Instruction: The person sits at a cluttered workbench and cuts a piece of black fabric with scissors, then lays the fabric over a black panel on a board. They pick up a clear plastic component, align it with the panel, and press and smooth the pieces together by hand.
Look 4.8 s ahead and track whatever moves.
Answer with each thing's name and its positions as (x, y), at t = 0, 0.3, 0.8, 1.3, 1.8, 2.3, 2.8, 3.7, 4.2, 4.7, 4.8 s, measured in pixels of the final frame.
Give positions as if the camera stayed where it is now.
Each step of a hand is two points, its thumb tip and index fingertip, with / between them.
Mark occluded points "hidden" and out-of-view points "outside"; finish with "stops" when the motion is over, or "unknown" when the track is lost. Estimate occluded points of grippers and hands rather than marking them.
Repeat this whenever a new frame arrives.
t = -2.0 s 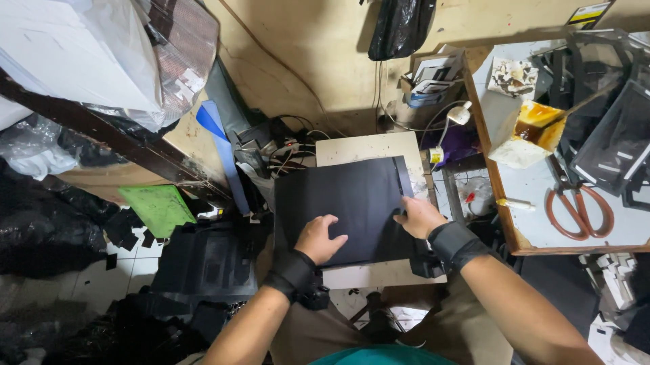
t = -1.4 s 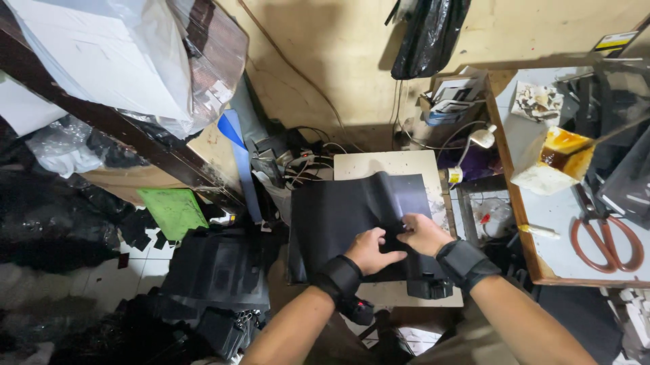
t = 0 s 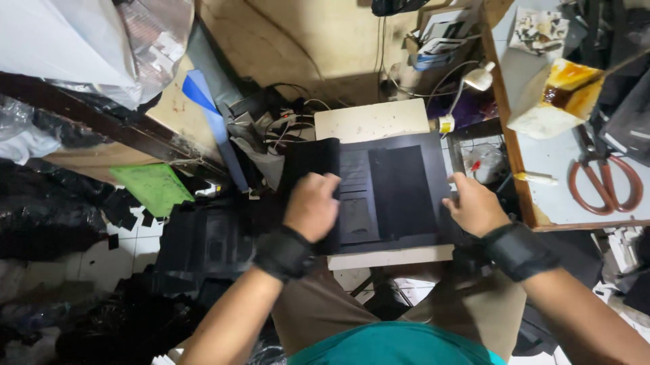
large scissors with red-brown handles: (597, 167) (597, 167) (593, 168) (580, 210) (482, 250) (453, 255) stops
left hand: (331, 206)/(335, 182) (389, 234)/(396, 220) (384, 228)/(386, 230) (386, 224)/(384, 227) (386, 228)/(389, 222) (396, 224)/(387, 225) (395, 223)/(385, 231) (377, 226)/(385, 231) (393, 229)/(389, 235) (392, 224)/(388, 228) (387, 219)/(384, 226)
right hand: (447, 202)/(450, 182) (519, 204)/(523, 188) (583, 181)/(603, 162) (564, 215)/(582, 235) (487, 275)/(482, 242) (457, 270)/(446, 245) (453, 269)/(444, 245) (450, 268)/(440, 245) (452, 268)/(440, 243) (465, 263)/(442, 241) (460, 271)/(444, 243)

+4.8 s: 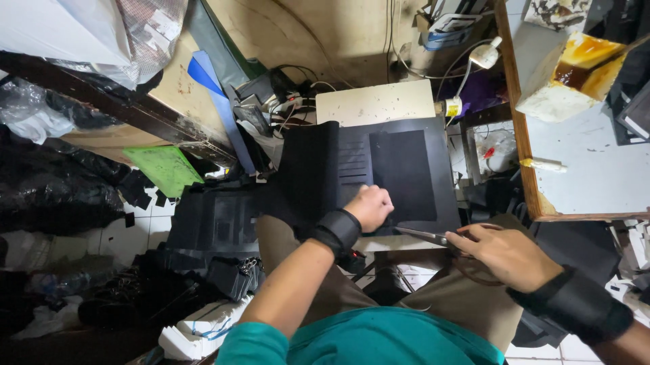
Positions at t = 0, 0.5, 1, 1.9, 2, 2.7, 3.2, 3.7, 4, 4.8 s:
large scissors with red-brown handles: (451, 242) (446, 244) (445, 240) (465, 249) (466, 248) (448, 241) (432, 182) (418, 165) (414, 165) (447, 177)
left hand: (390, 206)/(387, 213) (390, 229)/(393, 223) (391, 220)/(388, 223) (392, 217)/(395, 221) (389, 221)/(394, 222) (395, 219)/(391, 221) (375, 150)/(373, 145) (381, 139)/(376, 138) (380, 138)/(376, 141) (334, 156)/(330, 145)
right hand: (464, 261)/(447, 232) (463, 264)/(444, 234) (453, 259)/(442, 232) (477, 267)/(464, 244) (474, 268)/(462, 241) (459, 261)/(445, 237) (430, 206)/(431, 176) (418, 190)/(420, 161) (416, 187)/(415, 159) (444, 201)/(450, 171)

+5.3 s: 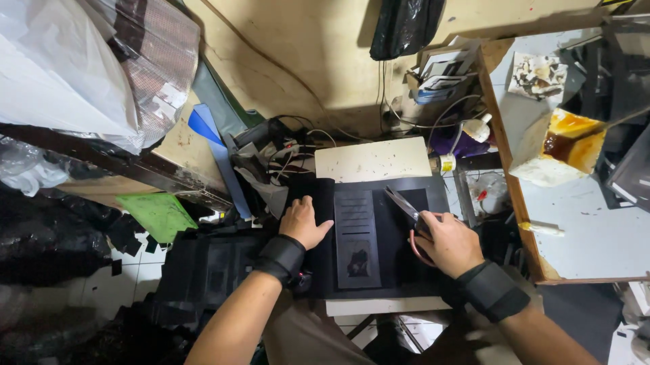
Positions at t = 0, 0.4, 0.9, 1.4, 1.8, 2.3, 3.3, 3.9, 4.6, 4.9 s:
black folding cover panel with card slots and fabric flap: (361, 240) (359, 239) (362, 241) (360, 246) (332, 249) (351, 254) (347, 231) (361, 233) stops
large scissors with red-brown handles: (419, 222) (420, 221) (516, 257) (622, 229) (603, 216) (608, 222) stops
small white glue applicator stick: (542, 229) (542, 229) (542, 229) (542, 229) (542, 229) (542, 229) (542, 229) (551, 227) (576, 144) (565, 148)
left hand: (329, 224)/(310, 203) (329, 225)/(309, 211) (306, 223)/(298, 219) (266, 226)/(256, 225) (220, 238)/(210, 241) (276, 222)/(263, 204) (397, 232)/(386, 238) stops
right hand: (417, 241)/(421, 215) (420, 240)/(422, 218) (517, 279)/(521, 250) (610, 253)/(626, 217) (600, 230)/(606, 207) (455, 258)/(450, 247) (399, 257)/(396, 245) (564, 235)/(564, 222) (613, 146)/(583, 136) (595, 148)/(567, 143)

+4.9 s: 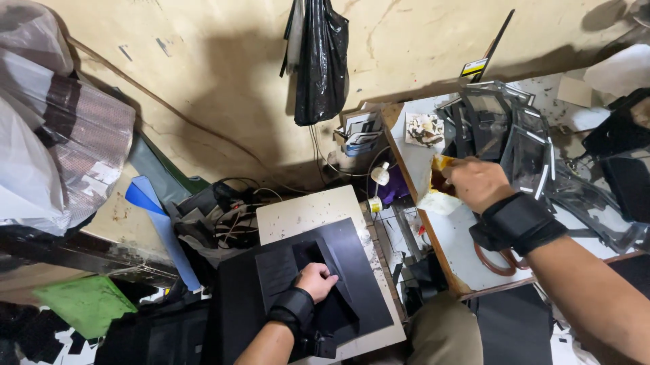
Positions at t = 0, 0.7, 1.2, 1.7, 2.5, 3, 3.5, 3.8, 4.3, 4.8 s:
black folding cover panel with card slots and fabric flap: (303, 286) (299, 285) (296, 284) (293, 283) (292, 285) (288, 287) (290, 288) stops
small white glue applicator stick: (447, 180) (399, 239) (342, 230) (336, 228) (348, 255) (356, 286) (363, 311) (375, 298) (397, 282) (422, 262)
left hand: (337, 277)/(327, 282) (337, 273)/(329, 278) (335, 274)/(331, 275) (334, 274)/(332, 276) (334, 275)/(332, 277) (333, 274)/(331, 275) (332, 273)/(330, 275) (336, 271)/(332, 273) (350, 292)/(335, 254) (354, 294)/(336, 244)
right hand: (465, 178)/(448, 176) (410, 229)/(402, 231) (348, 227)/(349, 228) (341, 224)/(342, 224) (354, 253)/(352, 248) (363, 283)/(360, 283) (370, 308)/(365, 309) (387, 297)/(381, 296) (407, 282)/(402, 279) (435, 272)/(428, 259)

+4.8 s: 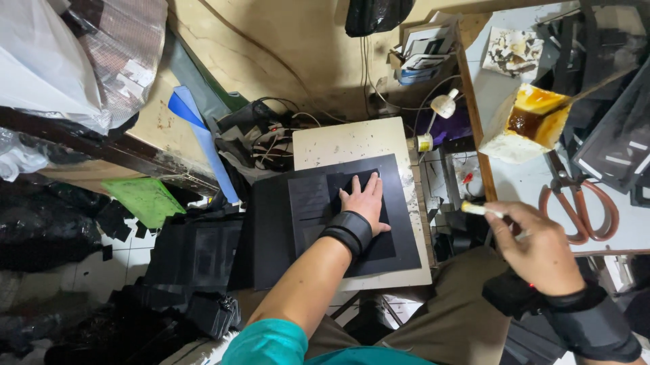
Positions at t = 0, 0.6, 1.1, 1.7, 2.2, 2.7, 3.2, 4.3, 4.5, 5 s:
black folding cover panel with card slots and fabric flap: (329, 215) (329, 215) (329, 215) (329, 215) (326, 221) (329, 221) (352, 190) (367, 182) (361, 183) (361, 183)
small white glue applicator stick: (480, 210) (504, 204) (514, 206) (510, 201) stops
left hand: (389, 231)/(378, 179) (396, 256)/(379, 181) (387, 227)/(376, 178) (386, 206)/(377, 164) (279, 196)/(261, 181) (263, 213)/(241, 191) (289, 148)/(280, 103) (306, 159)/(306, 135) (294, 187)/(291, 173) (294, 214)/(292, 201)
right hand: (492, 223)/(487, 208) (515, 214)/(517, 207) (518, 216)/(529, 202) (499, 232)/(504, 213) (406, 218)/(409, 205) (406, 212)/(410, 198) (413, 232)/(418, 222) (439, 204)/(440, 191) (448, 153)/(460, 139) (452, 91)/(458, 91)

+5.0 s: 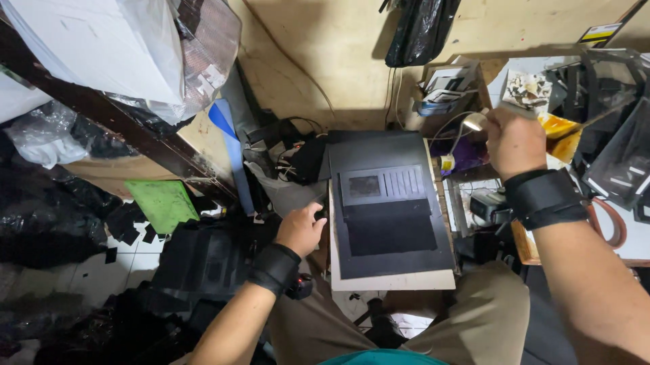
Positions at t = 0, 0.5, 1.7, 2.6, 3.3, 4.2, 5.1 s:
left hand: (325, 220)/(322, 209) (332, 230)/(329, 219) (338, 236)/(333, 225) (338, 236)/(329, 231) (334, 242)/(326, 223) (358, 215)/(354, 214) (363, 186)/(361, 189)
right hand: (482, 121)/(487, 122) (491, 113)/(495, 114) (492, 136)/(477, 122) (407, 199)/(406, 196) (452, 214)/(451, 206) (595, 218)/(594, 214) (499, 160)/(507, 158)

